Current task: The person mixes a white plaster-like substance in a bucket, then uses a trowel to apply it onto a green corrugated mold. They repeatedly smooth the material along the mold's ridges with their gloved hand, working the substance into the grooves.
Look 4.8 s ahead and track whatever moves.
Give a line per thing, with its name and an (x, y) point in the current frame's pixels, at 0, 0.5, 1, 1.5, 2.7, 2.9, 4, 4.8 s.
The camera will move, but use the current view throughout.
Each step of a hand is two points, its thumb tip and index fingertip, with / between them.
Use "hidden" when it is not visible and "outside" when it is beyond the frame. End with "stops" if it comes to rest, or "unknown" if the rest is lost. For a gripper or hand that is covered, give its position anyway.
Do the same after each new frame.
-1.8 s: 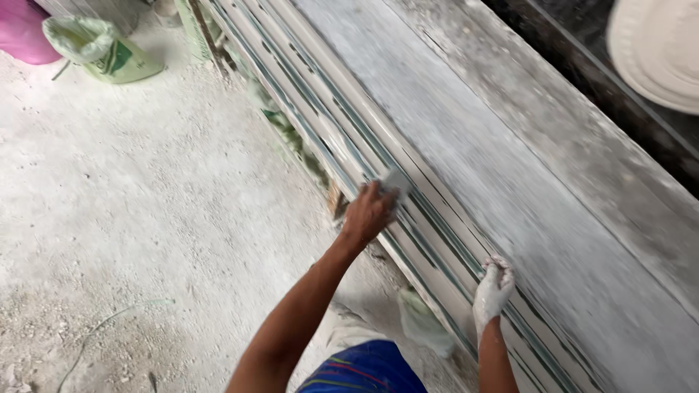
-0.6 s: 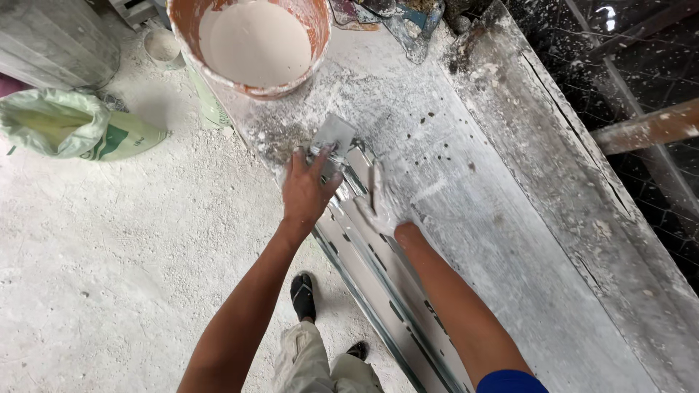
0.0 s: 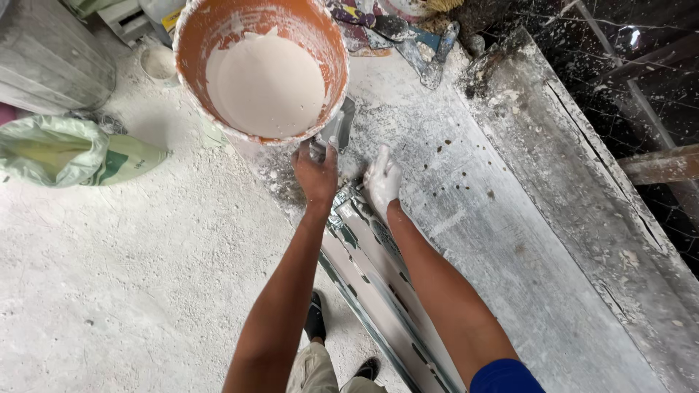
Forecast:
small gray scoop: (336, 126) (328, 142) stops
left hand: (329, 150)/(306, 139) (319, 251)/(297, 228) (357, 299)/(330, 275) outside outside outside outside outside
right hand: (386, 153)/(376, 171) (378, 236)/(372, 204) (387, 246)/(384, 214) outside/(479, 363) outside outside outside outside

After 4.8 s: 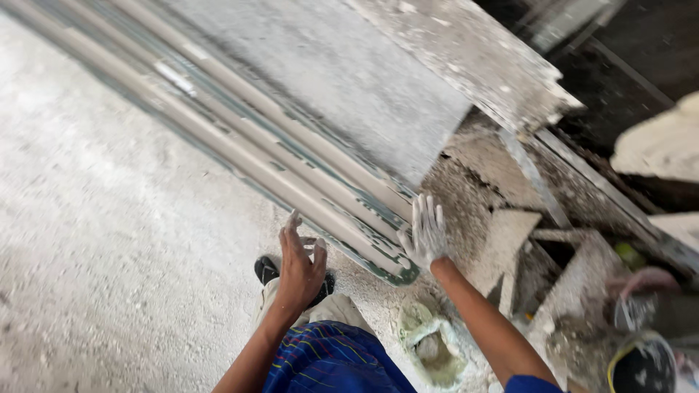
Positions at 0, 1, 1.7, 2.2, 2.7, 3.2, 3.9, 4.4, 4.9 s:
left hand: (319, 242)/(293, 213) (75, 180)/(23, 160) outside outside outside outside outside outside outside
right hand: (398, 232)/(414, 200) (212, 105)/(214, 66) outside outside outside outside outside outside (121, 59)/(110, 24)

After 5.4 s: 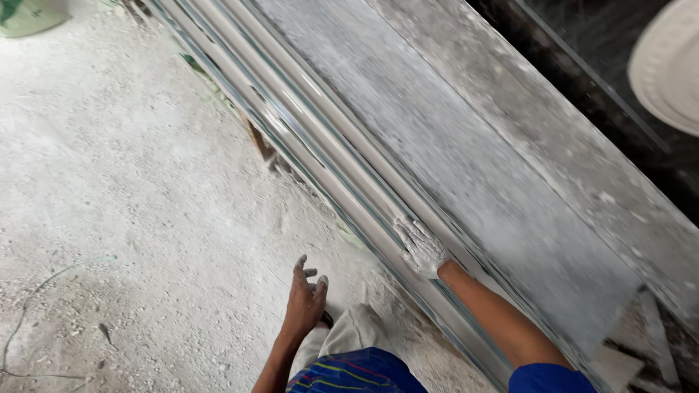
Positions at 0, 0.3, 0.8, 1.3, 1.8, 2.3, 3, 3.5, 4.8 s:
left hand: (324, 278)/(303, 257) (368, 323)/(344, 299) (431, 377)/(405, 349) (452, 390)/(429, 356) outside/(428, 360) (418, 379)/(392, 351) (311, 327)/(283, 308) (221, 217)/(195, 202) outside
right hand: (402, 251)/(396, 223) (440, 294)/(431, 264) (508, 350)/(510, 339) (548, 340)/(545, 349) outside/(558, 384) (470, 360)/(481, 327) (384, 247)/(390, 215) (275, 134)/(284, 97) outside

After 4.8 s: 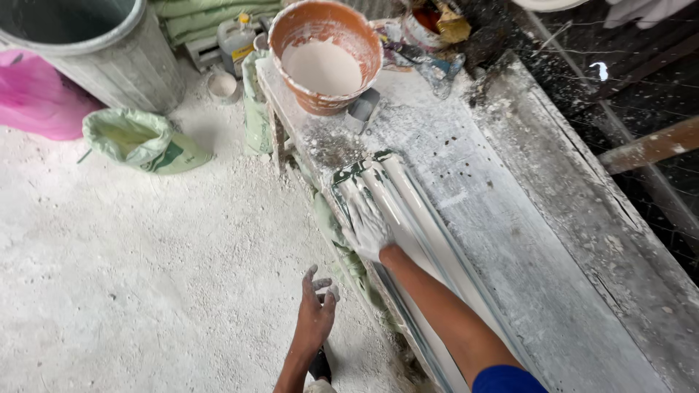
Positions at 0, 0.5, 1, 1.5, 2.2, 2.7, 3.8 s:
left hand: (331, 292)/(314, 266) (367, 376)/(347, 345) outside outside outside outside outside
right hand: (346, 228)/(354, 196) (403, 354)/(404, 315) outside outside outside outside outside

